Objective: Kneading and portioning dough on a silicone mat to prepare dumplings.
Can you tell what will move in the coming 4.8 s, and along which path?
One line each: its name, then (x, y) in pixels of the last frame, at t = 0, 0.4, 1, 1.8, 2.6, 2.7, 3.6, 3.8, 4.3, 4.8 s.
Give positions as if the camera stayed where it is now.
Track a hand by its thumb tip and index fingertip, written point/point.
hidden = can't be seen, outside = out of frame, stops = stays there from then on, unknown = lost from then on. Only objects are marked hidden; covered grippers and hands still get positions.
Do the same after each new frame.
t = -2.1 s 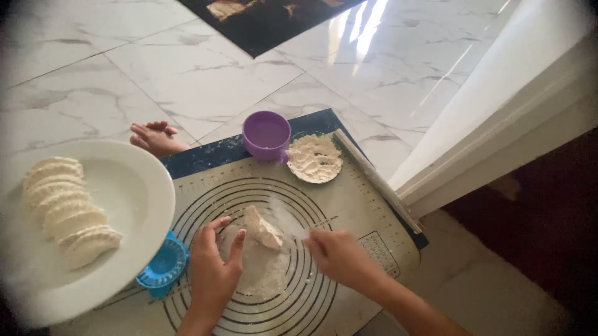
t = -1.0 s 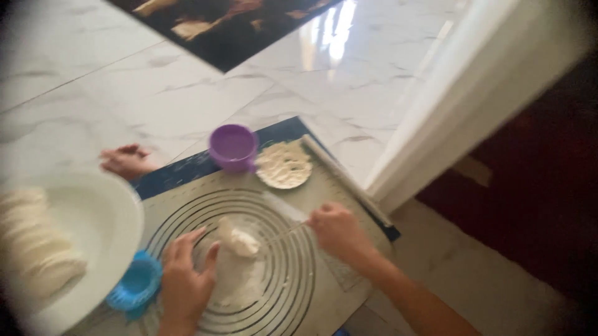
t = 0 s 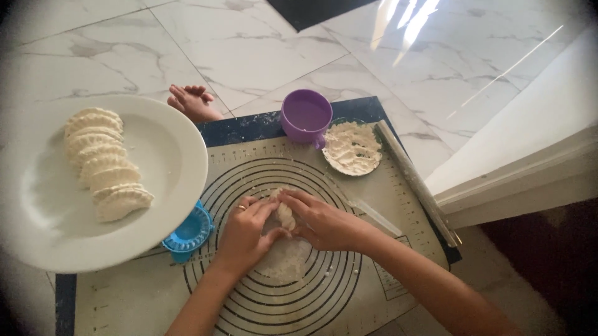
main lump of dough: (284, 213) (289, 206) (288, 205) (293, 218) (293, 223) stops
white plate of dumplings: (101, 181) (101, 181) (101, 181) (101, 181) (101, 181) (134, 184) (299, 114) (316, 116) (312, 113) (304, 121)
left hand: (284, 233)/(278, 204) (286, 216)/(281, 202) (290, 226)/(284, 202) (278, 231)/(279, 214) outside outside (205, 72)/(193, 61) (240, 80)/(223, 78) (242, 68)/(228, 67) (104, 103)/(56, 86)
right hand: (292, 232)/(280, 196) (293, 217)/(285, 198) (303, 219)/(298, 209) (299, 201)/(292, 185) (227, 123)/(200, 111) (216, 107)/(188, 99) (399, 63)/(360, 71) (400, 73)/(369, 83) (391, 78)/(368, 86) (353, 107)/(384, 70)

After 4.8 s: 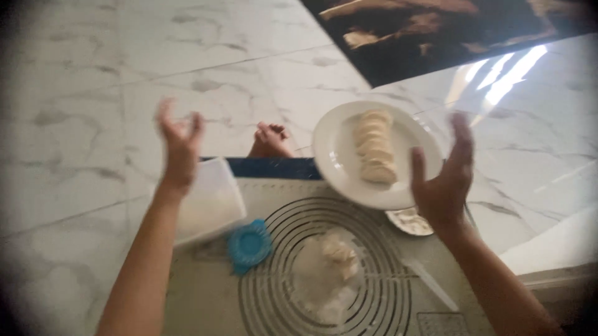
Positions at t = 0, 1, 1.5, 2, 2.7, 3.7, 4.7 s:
main lump of dough: (339, 255) (339, 255) (339, 255) (339, 255) (339, 255) (339, 255) (317, 235)
translucent square lid: (206, 201) (192, 201) (235, 199) (278, 196) (281, 188) stops
small handful of dough scraps: hidden hidden (212, 210) (212, 210) (218, 208) (340, 228) (318, 229)
left hand: (203, 119)/(173, 102) (86, 192)/(99, 160) (128, 165)/(97, 159) (144, 173)/(112, 177) (140, 179)/(108, 185) (313, 240)/(308, 201) (322, 242)/(311, 222)
right hand: (415, 147)/(451, 117) (151, 154)/(162, 151) (208, 123)/(236, 110) (228, 198)/(245, 194) (222, 220)/(216, 201) (342, 229)/(341, 215) (322, 244)/(322, 224)

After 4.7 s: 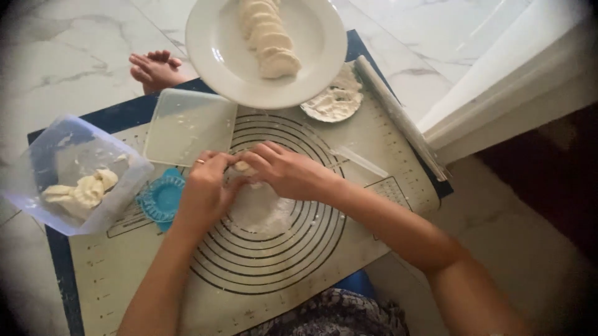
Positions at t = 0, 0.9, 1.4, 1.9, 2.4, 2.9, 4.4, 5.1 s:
main lump of dough: (250, 174) (259, 170) (252, 172) (244, 171) (234, 161) (238, 174) (230, 202) (246, 202)
left hand: (254, 178)/(237, 161) (244, 172)/(227, 157) (242, 193)/(227, 152) (236, 181)/(238, 158) (233, 171)/(230, 154) (237, 181)/(231, 173) (198, 181)/(203, 154) (207, 180)/(215, 160)
right hand: (248, 180)/(241, 158) (265, 156)/(257, 144) (258, 194)/(245, 150) (250, 181)/(241, 159) (250, 160)/(238, 152) (243, 171)/(249, 166) (231, 222)/(209, 191) (233, 216)/(239, 200)

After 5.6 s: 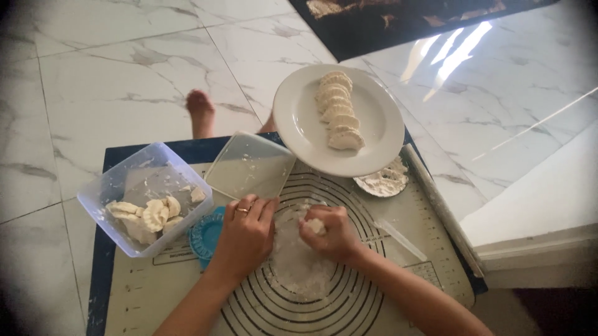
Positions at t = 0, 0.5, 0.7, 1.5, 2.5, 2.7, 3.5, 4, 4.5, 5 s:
main lump of dough: (316, 227) (331, 226) (323, 225) (322, 226) (312, 234) (317, 233) (305, 241) (323, 245) (323, 245) (317, 235)
left hand: (271, 221)/(274, 197) (278, 237)/(271, 220) (279, 232)/(269, 226) (282, 243)/(289, 224) (267, 212)/(275, 205) (257, 213)/(265, 202) (269, 215)/(274, 202) (262, 212)/(264, 210) (255, 215)/(256, 204) (310, 250)/(305, 213)
right hand: (301, 225)/(306, 234) (340, 197)/(332, 210) (324, 211)/(316, 204) (325, 214)/(318, 205) (307, 239)/(293, 226) (311, 228)/(296, 213) (301, 243)/(286, 245) (292, 207)/(293, 203) (271, 223)/(271, 218) (330, 253)/(310, 217)

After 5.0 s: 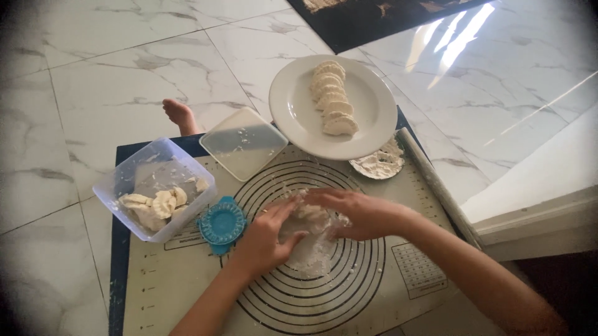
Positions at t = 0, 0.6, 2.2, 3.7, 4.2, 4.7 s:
main lump of dough: (311, 216) (310, 210) (306, 212) (294, 218) (290, 214) (299, 222)
left hand: (307, 233)/(301, 198) (312, 220)/(304, 206) unknown
right hand: (325, 234)/(305, 202) (315, 223)/(304, 204) (316, 221)/(309, 210) (303, 210)/(287, 193) (294, 223)/(292, 204) (309, 207)/(302, 202)

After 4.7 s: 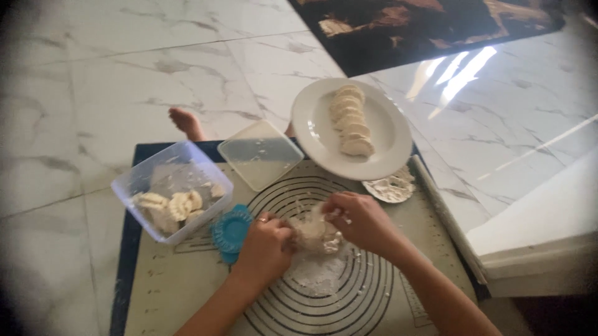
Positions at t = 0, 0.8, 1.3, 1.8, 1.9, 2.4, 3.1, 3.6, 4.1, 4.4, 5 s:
large handful of dough scraps: (170, 208) (170, 208) (178, 212) (197, 179) (216, 175) (353, 213) (343, 209) (345, 208) (329, 210) (323, 214) (330, 212)
left hand: (293, 246)/(294, 241) (107, 196)/(108, 190) (101, 182)/(115, 170) (133, 172)/(153, 161) (134, 172)/(156, 161) (179, 172)/(188, 169) (228, 184)/(230, 174) (220, 181)/(227, 174) (220, 180)/(227, 172) (216, 180)/(224, 174) (213, 180)/(222, 174)
right hand: (331, 217)/(325, 212) (193, 227)/(177, 194) (196, 230)/(168, 201) (196, 206)/(183, 156) (214, 201)/(204, 148) (350, 211)/(338, 186) (324, 214)/(330, 204) (327, 197)/(334, 209) (336, 218)/(327, 206) (327, 221)/(325, 205) (332, 209)/(333, 203)

